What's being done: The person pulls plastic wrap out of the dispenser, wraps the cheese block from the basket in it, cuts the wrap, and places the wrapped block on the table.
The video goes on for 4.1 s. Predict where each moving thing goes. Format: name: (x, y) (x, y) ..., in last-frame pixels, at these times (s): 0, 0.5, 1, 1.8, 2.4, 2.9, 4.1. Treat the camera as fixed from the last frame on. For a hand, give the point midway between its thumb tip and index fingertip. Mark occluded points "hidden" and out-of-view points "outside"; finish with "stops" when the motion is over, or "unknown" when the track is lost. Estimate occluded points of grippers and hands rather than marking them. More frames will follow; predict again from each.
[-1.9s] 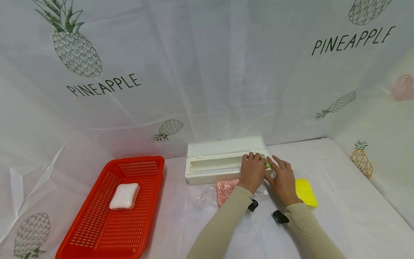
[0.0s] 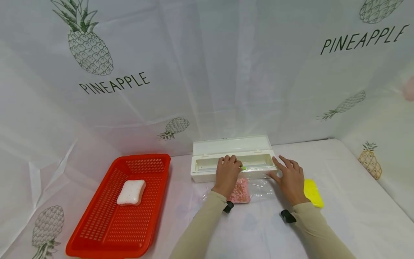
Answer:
green cutter slider: (243, 168) (236, 169) (232, 169) (203, 171) (195, 172) stops
left hand: (245, 170) (237, 170) (231, 171) (203, 174) (193, 174) (199, 173) (204, 184)
right hand: (275, 168) (275, 169) (274, 168) (275, 169) (275, 169) (274, 169) (271, 185)

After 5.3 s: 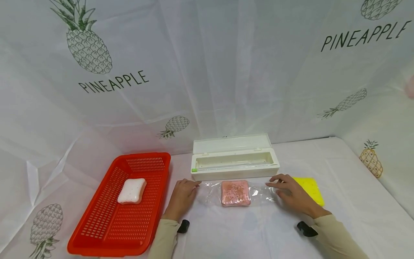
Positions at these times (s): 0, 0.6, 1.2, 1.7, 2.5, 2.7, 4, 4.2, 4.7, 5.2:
pink cheese block: (235, 194) (236, 194) (236, 197) (235, 201) (235, 201) stops
clear plastic wrap sheet: (235, 194) (236, 194) (236, 197) (238, 207) (236, 203) (235, 203) stops
left hand: (200, 187) (233, 197) (231, 198) (233, 200) (240, 220) (239, 219) (232, 211) (230, 210) (233, 212) (235, 218)
right hand: (274, 190) (244, 195) (243, 203) (251, 209) (250, 215) (249, 215) (245, 206) (246, 205) (247, 208) (239, 211)

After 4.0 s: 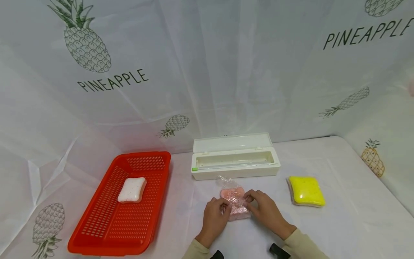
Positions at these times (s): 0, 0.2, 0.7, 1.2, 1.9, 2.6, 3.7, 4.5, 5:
pink cheese block: (235, 204) (235, 204) (235, 204) (235, 204) (236, 210) stops
clear plastic wrap sheet: (234, 200) (234, 200) (235, 201) (234, 201) (234, 205) (235, 205) (236, 207) (238, 210) (237, 210)
left hand: (233, 210) (231, 209) (233, 212) (235, 217) (237, 223) (225, 197) (229, 195) (232, 211) (236, 219)
right hand: (246, 205) (246, 204) (247, 207) (240, 211) (243, 219) (241, 193) (239, 194) (242, 206) (238, 219)

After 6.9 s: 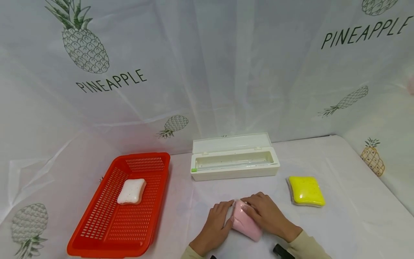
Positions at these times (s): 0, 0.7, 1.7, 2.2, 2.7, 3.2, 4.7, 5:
pink cheese block: (246, 219) (246, 219) (288, 223) (314, 227) (321, 228) (318, 229) stops
clear plastic wrap sheet: (246, 219) (246, 219) (288, 223) (314, 227) (321, 228) (318, 229) stops
left hand: (236, 213) (239, 221) (279, 226) (304, 231) (313, 231) (297, 224) (209, 170) (209, 170)
right hand: (244, 208) (256, 224) (302, 229) (329, 233) (337, 234) (339, 227) (258, 165) (259, 168)

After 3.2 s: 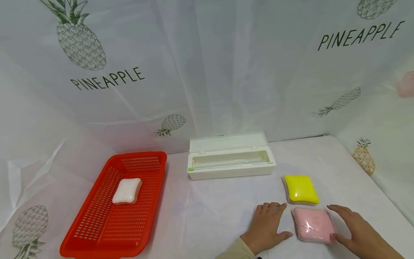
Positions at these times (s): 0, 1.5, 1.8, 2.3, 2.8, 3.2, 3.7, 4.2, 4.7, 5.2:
left hand: (293, 222) (207, 169) (207, 169) (206, 168) (204, 164) (201, 163) (199, 163) (198, 161) (196, 159) (196, 157)
right hand: (333, 225) (255, 165) (256, 167) (257, 164) (259, 163) (261, 160) (263, 157) (264, 155) (266, 153) (267, 152)

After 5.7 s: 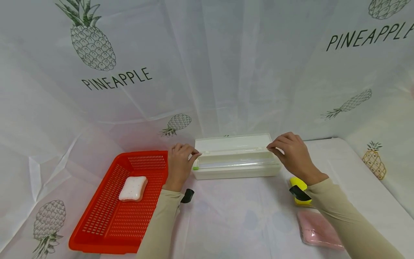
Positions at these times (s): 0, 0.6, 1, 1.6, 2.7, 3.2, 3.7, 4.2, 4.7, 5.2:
clear plastic wrap sheet: (234, 156) (234, 155) (235, 153) (235, 152) (236, 148) (236, 147) (236, 147) (238, 154) (239, 173) (239, 194)
left hand: (199, 154) (198, 151) (196, 149) (195, 146) (192, 141) (190, 140) (189, 140) (190, 150) (191, 188) (200, 225)
right hand: (274, 150) (275, 147) (277, 144) (280, 140) (283, 133) (285, 131) (288, 130) (294, 140) (301, 178) (295, 217)

